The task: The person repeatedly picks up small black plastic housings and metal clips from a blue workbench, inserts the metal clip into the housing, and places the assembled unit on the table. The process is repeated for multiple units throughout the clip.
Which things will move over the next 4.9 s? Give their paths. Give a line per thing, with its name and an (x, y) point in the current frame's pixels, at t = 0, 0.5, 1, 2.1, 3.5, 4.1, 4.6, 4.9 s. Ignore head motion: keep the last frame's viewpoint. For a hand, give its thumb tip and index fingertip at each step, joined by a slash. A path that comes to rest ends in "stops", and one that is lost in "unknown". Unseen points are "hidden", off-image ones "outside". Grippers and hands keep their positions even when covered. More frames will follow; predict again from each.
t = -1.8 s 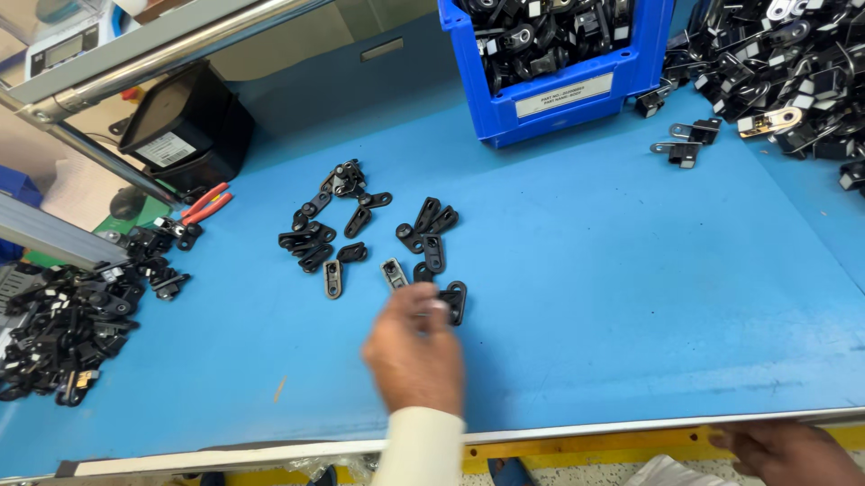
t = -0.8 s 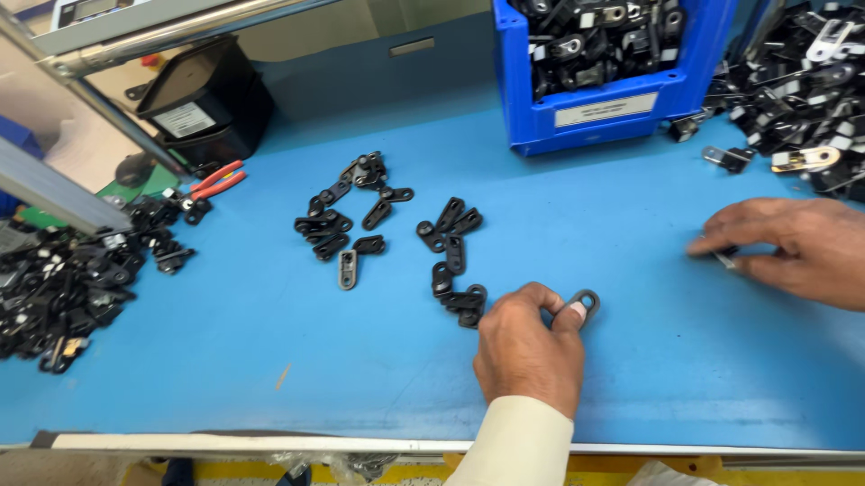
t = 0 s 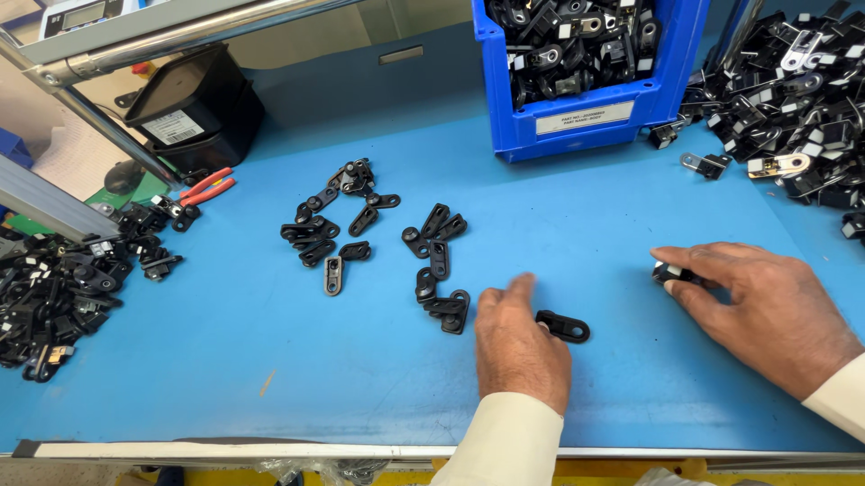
black plastic housing: (562, 327) (569, 319) (602, 333) hidden (607, 307) (607, 327) (598, 333) (600, 336)
metal clip with black and white block: (672, 274) (668, 270) (622, 309) (608, 308) (612, 308) (615, 325) (599, 327) (601, 331)
left hand: (538, 330)/(532, 294) (553, 309)/(546, 311) (566, 315)/(569, 321) (596, 328)/(578, 316) (620, 325)/(596, 286) (618, 341)/(592, 300) (607, 343)/(586, 302) (596, 351)/(588, 314)
right hand: (670, 291)/(662, 254) (662, 292)/(662, 251) (617, 321)/(620, 293) (605, 313)/(601, 295) (617, 305)/(625, 326) (622, 312)/(623, 337) (622, 311)/(619, 334) (631, 323)/(626, 336)

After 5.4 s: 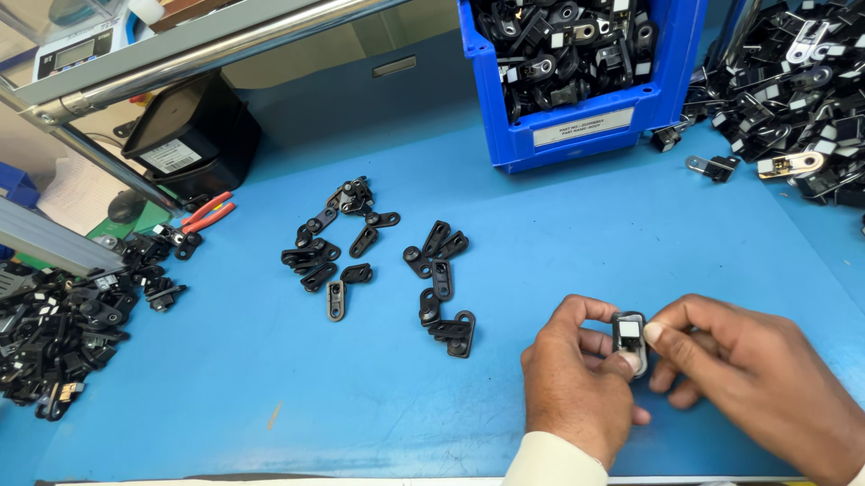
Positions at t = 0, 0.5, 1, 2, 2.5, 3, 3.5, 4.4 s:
black plastic housing: (630, 343) (625, 359) (626, 356) (636, 305) (618, 299) (640, 301) (641, 290) (645, 301)
metal clip with black and white block: (630, 340) (629, 355) (627, 355) (635, 303) (612, 301) (638, 302) (640, 295) (644, 292)
left hand: (629, 357)/(623, 325) (626, 374)/(618, 346) (629, 367)/(617, 334) (646, 324)/(629, 283) (638, 298)/(600, 288) (651, 293)/(625, 282) (659, 297)/(622, 281) (655, 325)/(623, 283)
right hand: (665, 339)/(660, 347) (654, 335)/(649, 351) (659, 352)/(652, 345) (667, 328)/(652, 333) (667, 323)/(651, 314) (687, 305)/(673, 316) (694, 293)/(688, 277) (686, 290)/(668, 297)

